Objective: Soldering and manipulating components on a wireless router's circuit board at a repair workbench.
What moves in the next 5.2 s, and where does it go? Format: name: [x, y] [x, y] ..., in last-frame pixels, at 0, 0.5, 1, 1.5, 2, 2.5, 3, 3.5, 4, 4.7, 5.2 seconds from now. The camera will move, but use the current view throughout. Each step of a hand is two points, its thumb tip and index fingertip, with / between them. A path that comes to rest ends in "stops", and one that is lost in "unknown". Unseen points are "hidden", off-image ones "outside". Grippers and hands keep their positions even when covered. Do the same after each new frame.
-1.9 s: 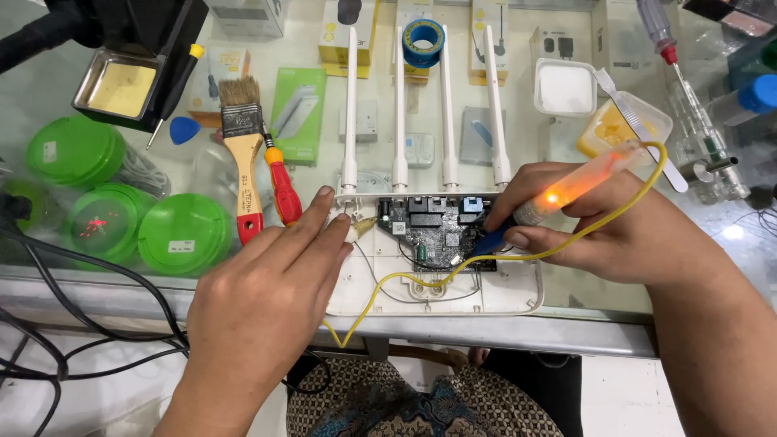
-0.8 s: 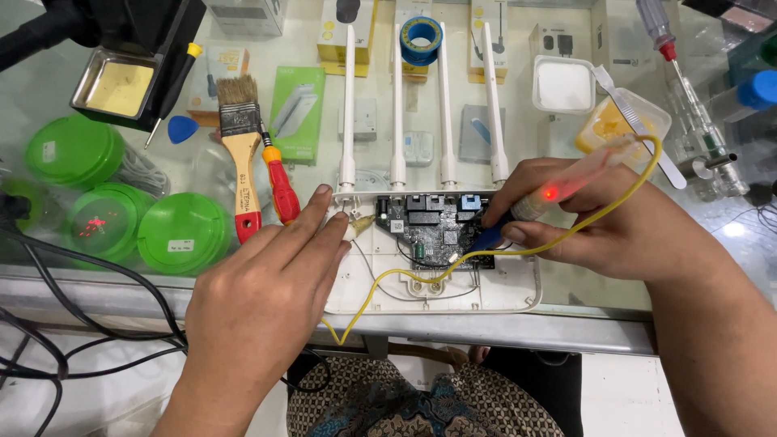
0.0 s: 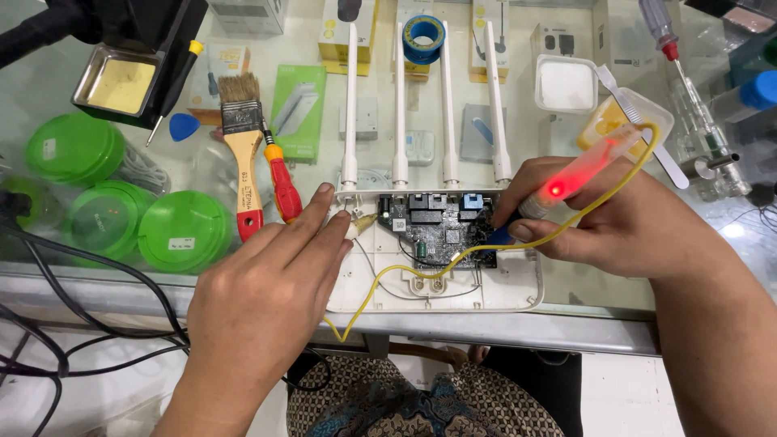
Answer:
clear LED tester probe with blue tip and yellow wire: [562, 187] [561, 186] [576, 169] [576, 159] [574, 157] [571, 157] [573, 157] [574, 160] [569, 170] [582, 180] [582, 156]
right hand: [517, 233]/[496, 223] [518, 232]/[498, 223] [524, 216]/[506, 214] [524, 198]/[505, 198] [518, 202]/[500, 199] [517, 201]/[501, 200] [518, 202]/[503, 200] [521, 200]/[502, 200] [519, 208]/[506, 217] [526, 222]/[510, 217] [530, 190]/[509, 197]

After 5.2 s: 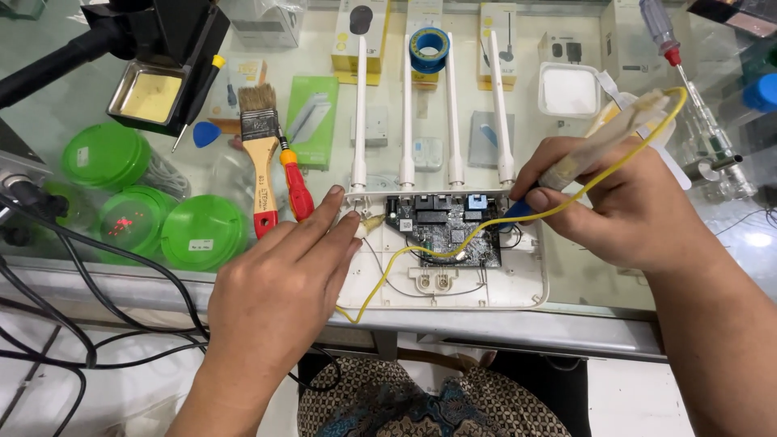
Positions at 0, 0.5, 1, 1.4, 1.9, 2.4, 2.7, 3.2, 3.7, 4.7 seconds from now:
clear LED tester probe with blue tip and yellow wire: [582, 158] [572, 157] [570, 167] [571, 169] [562, 187] [563, 186] [559, 188] [565, 177] [562, 178] [568, 184]
right hand: [532, 191]/[513, 198] [519, 197]/[505, 197] [525, 209]/[505, 209] [525, 209]/[503, 208] [517, 229]/[505, 228] [517, 230]/[502, 225] [514, 235]/[493, 221] [524, 221]/[523, 233] [521, 225]/[514, 233] [507, 222]/[493, 210]

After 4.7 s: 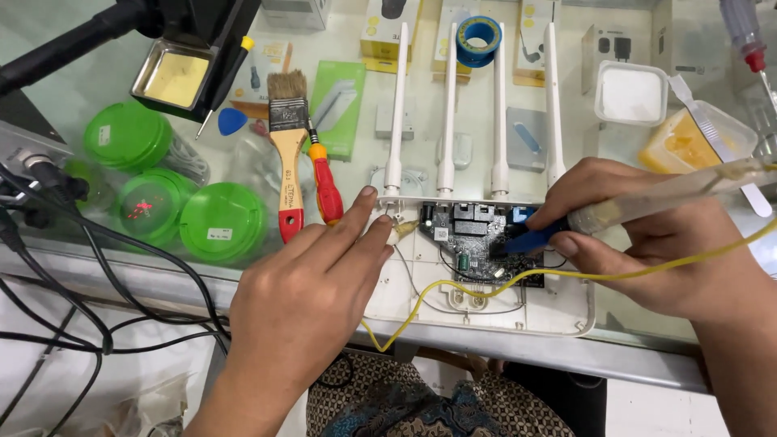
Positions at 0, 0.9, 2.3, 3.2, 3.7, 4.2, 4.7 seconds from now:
clear LED tester probe with blue tip and yellow wire: [634, 204] [609, 214] [608, 215] [606, 216] [646, 196] [610, 207] [608, 205]
right hand: [557, 240]/[540, 225] [546, 250]/[526, 238] [540, 252]/[520, 233] [543, 251]/[520, 232] [557, 222]/[544, 210] [543, 237]/[525, 225] [540, 235]/[523, 231]

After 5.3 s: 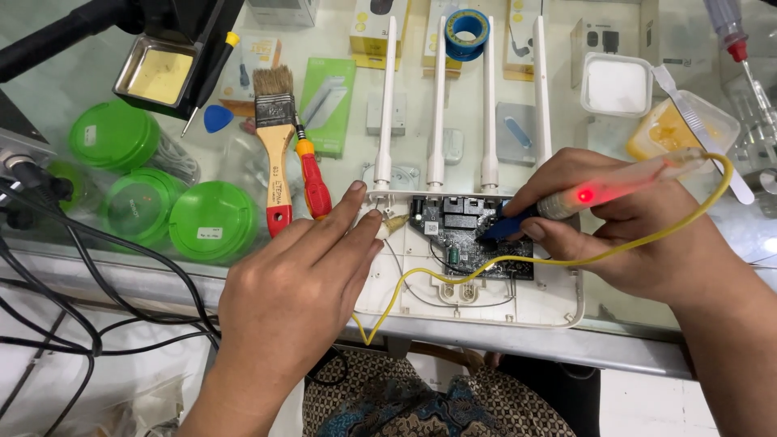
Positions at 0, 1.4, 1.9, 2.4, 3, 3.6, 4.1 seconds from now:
clear LED tester probe with blue tip and yellow wire: [595, 192] [610, 181] [606, 184] stops
right hand: [533, 221]/[513, 218] [542, 217]/[533, 212] [543, 218]/[530, 216] [543, 218]/[527, 211] stops

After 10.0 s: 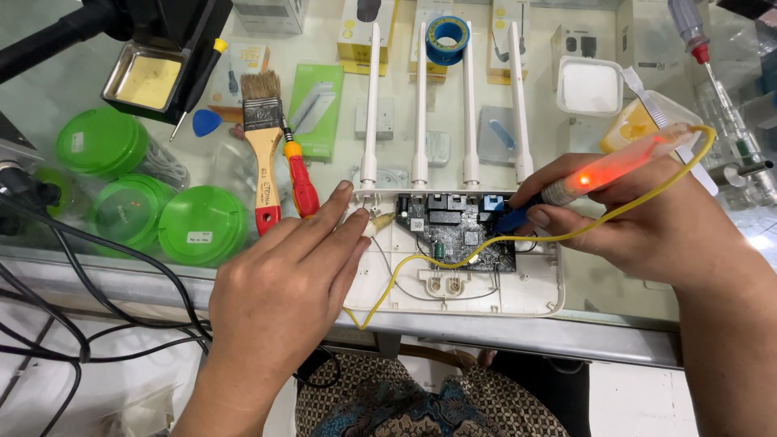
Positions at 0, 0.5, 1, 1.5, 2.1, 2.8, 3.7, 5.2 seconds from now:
clear LED tester probe with blue tip and yellow wire: [594, 176] [596, 175] [594, 175] [593, 176] [595, 174] [593, 176] [582, 148] [678, 137]
white test probe with yellowish tip: [375, 225] [375, 225] [376, 225] [375, 225] [375, 226] [375, 226] [375, 214] [217, 318]
left hand: [363, 233]/[362, 218] [363, 233]/[362, 218] [364, 234]/[363, 217] [364, 234]/[363, 219] [362, 233]/[363, 218] [364, 234]/[363, 220] [364, 232]/[366, 204] [239, 252]/[232, 239]
right hand: [540, 215]/[515, 206] [538, 216]/[522, 213] [536, 218]/[519, 213] [540, 217]/[517, 208] [538, 216]/[522, 206] [536, 218]/[520, 210] [542, 194]/[517, 189] [614, 121]/[611, 116]

